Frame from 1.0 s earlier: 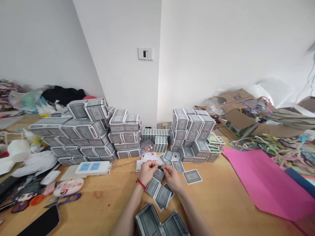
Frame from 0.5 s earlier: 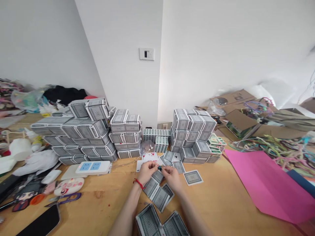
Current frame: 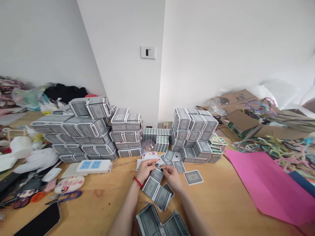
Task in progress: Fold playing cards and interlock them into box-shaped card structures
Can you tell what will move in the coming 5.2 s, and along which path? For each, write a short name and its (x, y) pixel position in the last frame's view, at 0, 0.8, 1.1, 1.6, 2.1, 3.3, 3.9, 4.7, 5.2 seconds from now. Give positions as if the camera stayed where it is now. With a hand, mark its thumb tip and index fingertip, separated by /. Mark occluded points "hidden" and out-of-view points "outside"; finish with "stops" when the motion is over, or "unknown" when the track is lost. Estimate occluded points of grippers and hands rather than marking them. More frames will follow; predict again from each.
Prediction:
interlocked grey playing card assembly: (158, 187) (160, 169) (157, 171) (150, 167) (152, 164) (156, 163) (157, 162) (157, 159) (155, 157)
four of spades playing card: (161, 205) (161, 205) (161, 205) (160, 188) (161, 185) (178, 159) (179, 161) (172, 167) (172, 167)
left hand: (158, 167)/(159, 162) (158, 165)/(159, 159) (158, 166)/(158, 159) (149, 162)/(151, 159) (151, 165)/(152, 157) (154, 163)/(154, 156) (155, 167)/(156, 162) (151, 163)/(150, 158) (154, 162)/(154, 161)

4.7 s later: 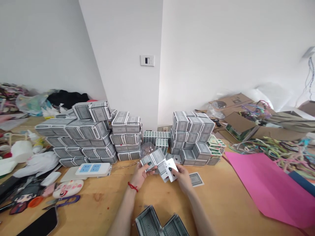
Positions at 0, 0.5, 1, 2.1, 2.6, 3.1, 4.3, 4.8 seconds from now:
four of spades playing card: (171, 169) (171, 168) (169, 169) (166, 176) (164, 177) (164, 178) (166, 178) (165, 175)
left hand: (150, 166)/(150, 160) (154, 165)/(154, 163) (152, 163)/(151, 163) (154, 165)/(153, 170) stops
right hand: (171, 169)/(171, 164) (174, 167)/(171, 167) (172, 168)/(169, 165) (165, 173)/(164, 173) (165, 175)/(162, 176) (163, 177)/(161, 176) (165, 174)/(165, 175) (165, 172)/(166, 177)

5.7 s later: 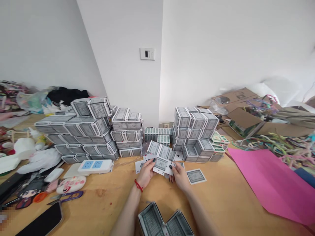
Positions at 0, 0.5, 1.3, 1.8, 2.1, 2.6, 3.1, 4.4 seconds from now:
four of spades playing card: (169, 167) (170, 167) (170, 168) (170, 170) (169, 169) (169, 170) (169, 169) (165, 172)
left hand: (156, 162)/(158, 161) (156, 163)/(155, 161) (159, 166)/(158, 166) (159, 167)/(158, 168) (160, 167)/(158, 168) (159, 168)/(159, 168) (160, 167)/(158, 165) (161, 167)/(159, 169)
right hand: (170, 166)/(169, 167) (171, 165)/(169, 166) (171, 166)/(169, 168) (170, 166)/(169, 170) (170, 166)/(169, 170) (170, 166)/(169, 172) (170, 166)/(168, 170) (168, 175)/(168, 176)

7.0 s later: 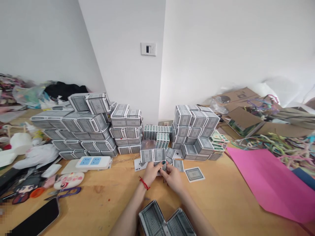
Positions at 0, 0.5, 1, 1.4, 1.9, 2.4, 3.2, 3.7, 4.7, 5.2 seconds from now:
interlocked grey playing card assembly: (155, 159) (156, 159) (163, 161) (157, 170) (156, 156) (147, 155) (155, 158) (148, 155) (153, 155) (149, 153)
playing card with black emblem: hidden hidden hidden hidden hidden hidden hidden (166, 163) (172, 159) (165, 162)
red face playing card: hidden hidden hidden hidden hidden hidden hidden (164, 173) (160, 181) (160, 181)
left hand: (165, 163)/(167, 163) (157, 158)/(161, 155) (147, 155)/(156, 155) (156, 163)/(158, 158) (152, 159)/(151, 152) (145, 158)/(143, 153) (150, 156)/(152, 153) (146, 156)/(144, 151) (150, 156)/(147, 149) (146, 155)/(143, 150)
right hand: (161, 170)/(162, 173) (166, 165)/(165, 173) (176, 160)/(175, 158) (180, 159)/(173, 160) (165, 167)/(172, 156) (156, 176)/(155, 164) (161, 168)/(165, 159) (167, 163)/(167, 163) (170, 162)/(173, 162) (169, 163)/(170, 164)

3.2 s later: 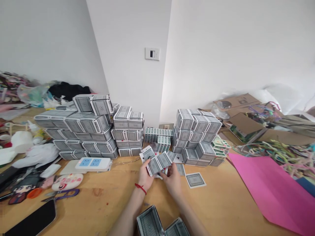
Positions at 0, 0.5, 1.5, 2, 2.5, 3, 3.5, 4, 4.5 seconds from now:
interlocked grey playing card assembly: (156, 162) (149, 158) (153, 158) (150, 156) stops
playing card with black emblem: hidden (166, 167) (173, 164) (166, 166) (163, 167) (164, 166) (166, 165) (166, 165) (161, 169)
red face playing card: hidden (165, 178) (161, 186) stops
left hand: (151, 160)/(153, 156) (146, 159)/(145, 154) (151, 159)/(148, 152) (147, 158)/(144, 153) stops
right hand: (161, 172)/(166, 163) (168, 167)/(168, 167) (171, 166)/(173, 167) (170, 167)/(171, 169) (166, 170)/(165, 171) (168, 169)/(166, 168) (169, 169)/(167, 167) (169, 169)/(168, 167) (164, 172)/(163, 171)

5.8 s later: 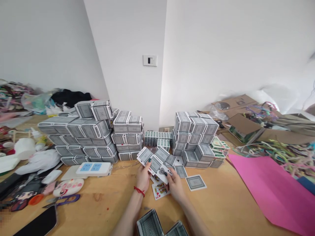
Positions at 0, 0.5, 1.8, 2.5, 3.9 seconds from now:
interlocked grey playing card assembly: (154, 159) (157, 161) (165, 171) (164, 175) (163, 177)
left hand: (151, 162)/(151, 161) (153, 163)/(154, 164) (148, 165)/(155, 161) (156, 171)/(153, 158) (157, 172)/(154, 161)
right hand: (166, 173)/(165, 174) (166, 173)/(164, 173) (177, 173)/(172, 164) (174, 168)/(174, 161) (171, 170)/(171, 169)

